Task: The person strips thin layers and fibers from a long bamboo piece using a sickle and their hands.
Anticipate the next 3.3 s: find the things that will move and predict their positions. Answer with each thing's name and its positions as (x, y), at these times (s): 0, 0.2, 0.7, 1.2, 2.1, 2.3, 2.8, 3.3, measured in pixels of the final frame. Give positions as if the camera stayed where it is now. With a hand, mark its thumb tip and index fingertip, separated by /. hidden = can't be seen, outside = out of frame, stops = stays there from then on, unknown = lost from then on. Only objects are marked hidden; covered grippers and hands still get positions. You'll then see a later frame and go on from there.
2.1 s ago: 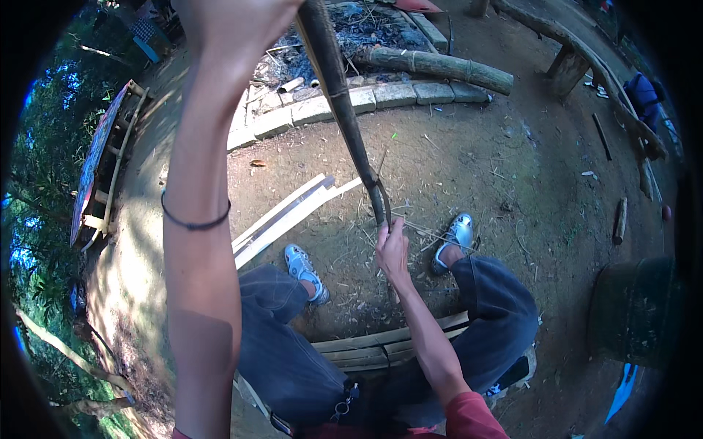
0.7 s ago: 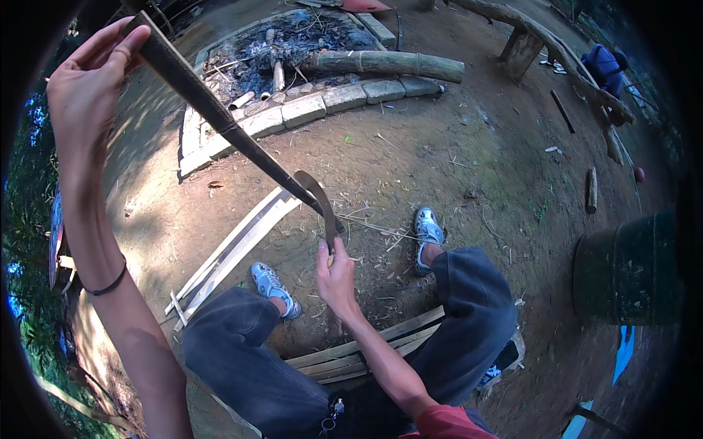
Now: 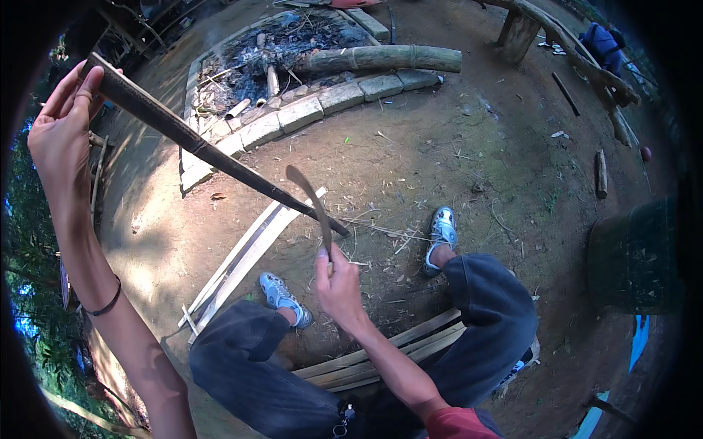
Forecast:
long dark bamboo strip: (211, 156) (205, 167) (170, 190) (146, 166) (170, 170) (198, 169) stops
curved sickle with wooden handle: (325, 228) (364, 211) (331, 203) (375, 201) (336, 234) (345, 229) (338, 239) (322, 249)
left hand: (90, 79)/(91, 66) (77, 103)/(78, 95) (68, 151)/(66, 146) (91, 73)/(104, 54) (58, 70)/(119, 69) (70, 77)/(123, 78) (71, 86)/(118, 80) (60, 67)/(98, 69)
right hand: (322, 252)/(321, 256) (359, 231)/(355, 239) (309, 231)/(319, 226) (354, 234)/(354, 235) (339, 256)/(340, 252) (342, 251)/(342, 251) (334, 252)/(338, 251) (322, 263)/(327, 260)

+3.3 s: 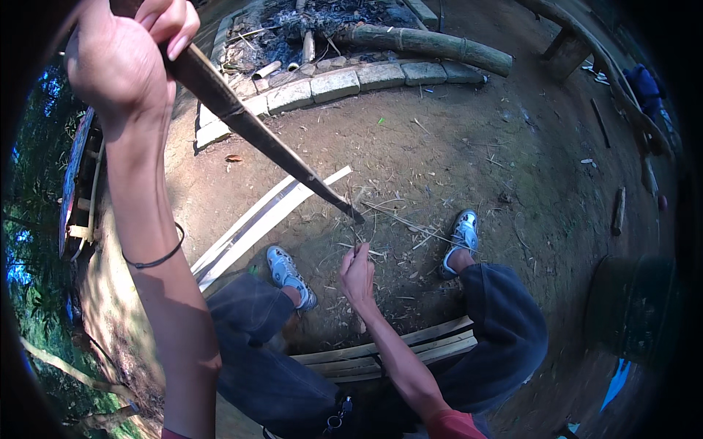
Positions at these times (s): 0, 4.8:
long dark bamboo strip: (255, 132) (303, 109)
curved sickle with wooden handle: (356, 236) (388, 233)
right hand: (354, 251)/(359, 249) (375, 239)/(375, 245)

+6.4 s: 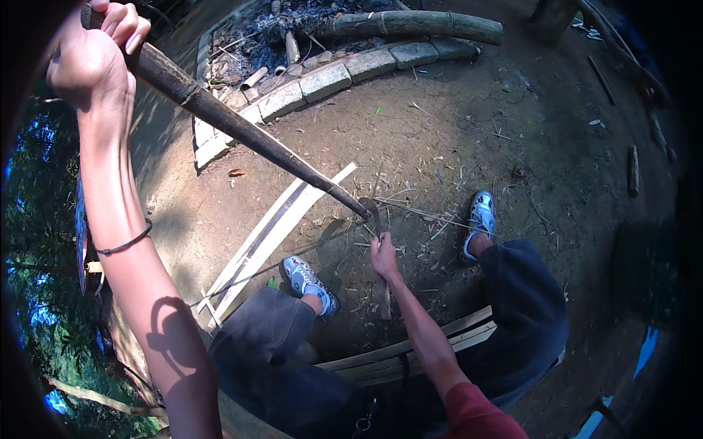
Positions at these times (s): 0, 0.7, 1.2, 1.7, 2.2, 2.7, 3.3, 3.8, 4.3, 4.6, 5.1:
long dark bamboo strip: (236, 127) (218, 141) (224, 139) (156, 133) (156, 188) (165, 200) (179, 195) (184, 190) (183, 188) (182, 182) (176, 185)
curved sickle with wooden handle: (377, 225) (362, 228) (380, 233) (384, 231) (355, 236) (348, 242) (351, 245) (372, 232) (374, 239) (365, 239) (377, 231)
right hand: (374, 241)/(379, 240) (364, 242)/(371, 239) (377, 247)/(380, 249) (378, 246)/(385, 246) (352, 251)/(359, 254) (359, 261)/(364, 258) (357, 261)/(361, 258) (369, 248)/(374, 249) (371, 250)/(375, 251) (360, 255)/(367, 248) (371, 246)/(375, 248)

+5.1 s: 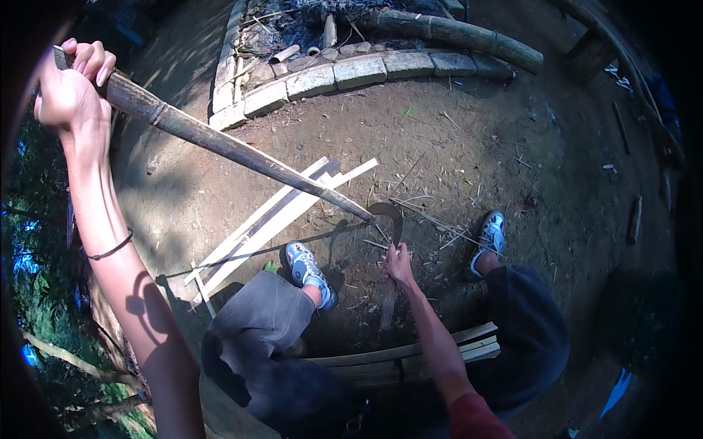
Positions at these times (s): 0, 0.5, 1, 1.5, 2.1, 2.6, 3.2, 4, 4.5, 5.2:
long dark bamboo strip: (215, 142) (219, 142) (197, 134) (235, 120) (202, 146) (185, 177) (160, 361) (229, 332) (239, 349) (396, 232)
curved sickle with wooden handle: (397, 233) (383, 246) (380, 238) (397, 238) (389, 246) (395, 223) (471, 219) (317, 316) (305, 301) (398, 282)
right hand: (388, 247)/(390, 250) (385, 260)/(393, 255) (381, 253)/(388, 248) (394, 255)/(399, 254) (390, 258)/(397, 254) (378, 244)/(386, 242) (438, 247)/(438, 248) (349, 269)/(350, 274) (321, 255)/(320, 260) (440, 216)/(440, 219)

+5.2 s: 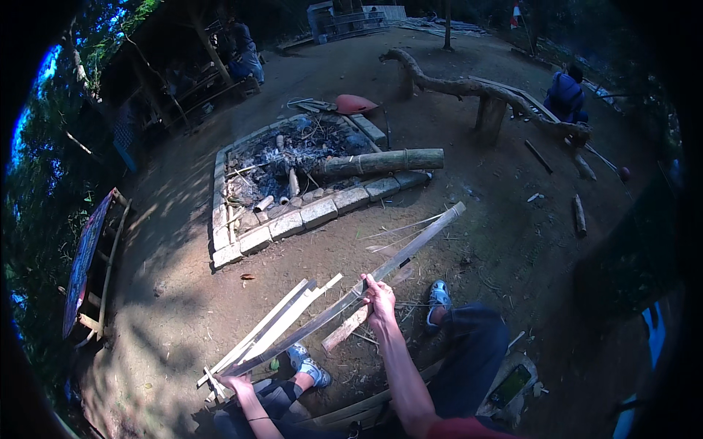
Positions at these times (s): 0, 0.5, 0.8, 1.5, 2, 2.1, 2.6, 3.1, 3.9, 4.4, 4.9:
long dark bamboo strip: (349, 299) (374, 219) (298, 205) (271, 278) (270, 275) (268, 277) (265, 274) (262, 273) (244, 277) stops
curved sickle with wooden handle: (354, 320) (382, 262) (346, 283) (441, 242) (414, 302) (399, 311) (356, 316) (329, 327) (329, 306) (331, 304) (334, 298)
left hand: (203, 374)/(221, 366) (320, 257)/(264, 224) (298, 206)/(283, 186) (262, 258)/(258, 229) (257, 249)/(248, 226) (254, 245)/(247, 225) (247, 245)/(239, 232) (240, 239)/(236, 227) (223, 249)/(221, 233) (223, 247)/(220, 236) (222, 246)/(220, 246)
right hand: (365, 275)/(367, 278) (350, 271)/(359, 278) (323, 304)/(333, 301) (412, 283)/(395, 281) (380, 347)/(368, 353) (371, 353)/(362, 356) (340, 345)/(335, 349) (325, 345)/(321, 335) (313, 331)/(308, 335) (309, 330)/(307, 334) (307, 329)/(307, 339)

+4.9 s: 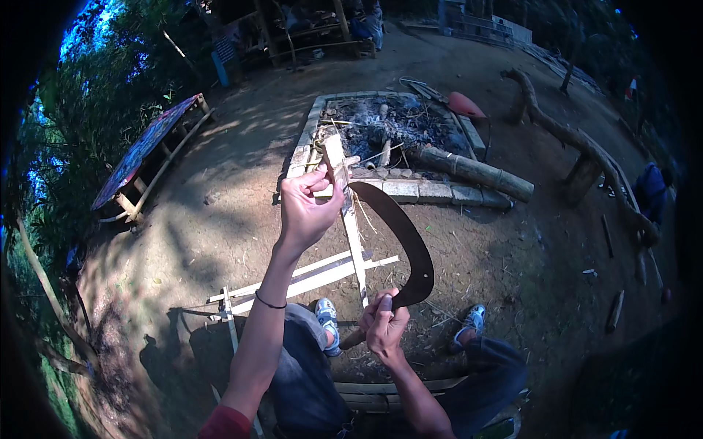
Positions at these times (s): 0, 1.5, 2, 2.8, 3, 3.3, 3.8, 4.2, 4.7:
long dark bamboo strip: (349, 219) (360, 215) (361, 219) (388, 233) (398, 235) (389, 237) (404, 235) (421, 240) (394, 232)
curved sickle with wooden handle: (420, 280) (381, 296) (378, 293) (422, 315) (437, 317) (426, 321) (434, 324) (465, 328) (438, 325)
left hand: (344, 184)/(341, 183) (353, 184)/(355, 171) (354, 184)/(356, 172) (383, 201)/(386, 184) (396, 195)/(399, 166) (419, 142)/(426, 118) (432, 142)/(443, 115) (451, 154)/(471, 128) (418, 135)/(433, 115)
right hand: (381, 297)/(374, 306) (396, 296)/(398, 297) (381, 303)/(387, 296) (404, 324)/(404, 321) (408, 326)/(405, 330) (404, 331)/(402, 333) (409, 331)/(408, 337) (435, 339)/(426, 348) (412, 339)/(406, 349)

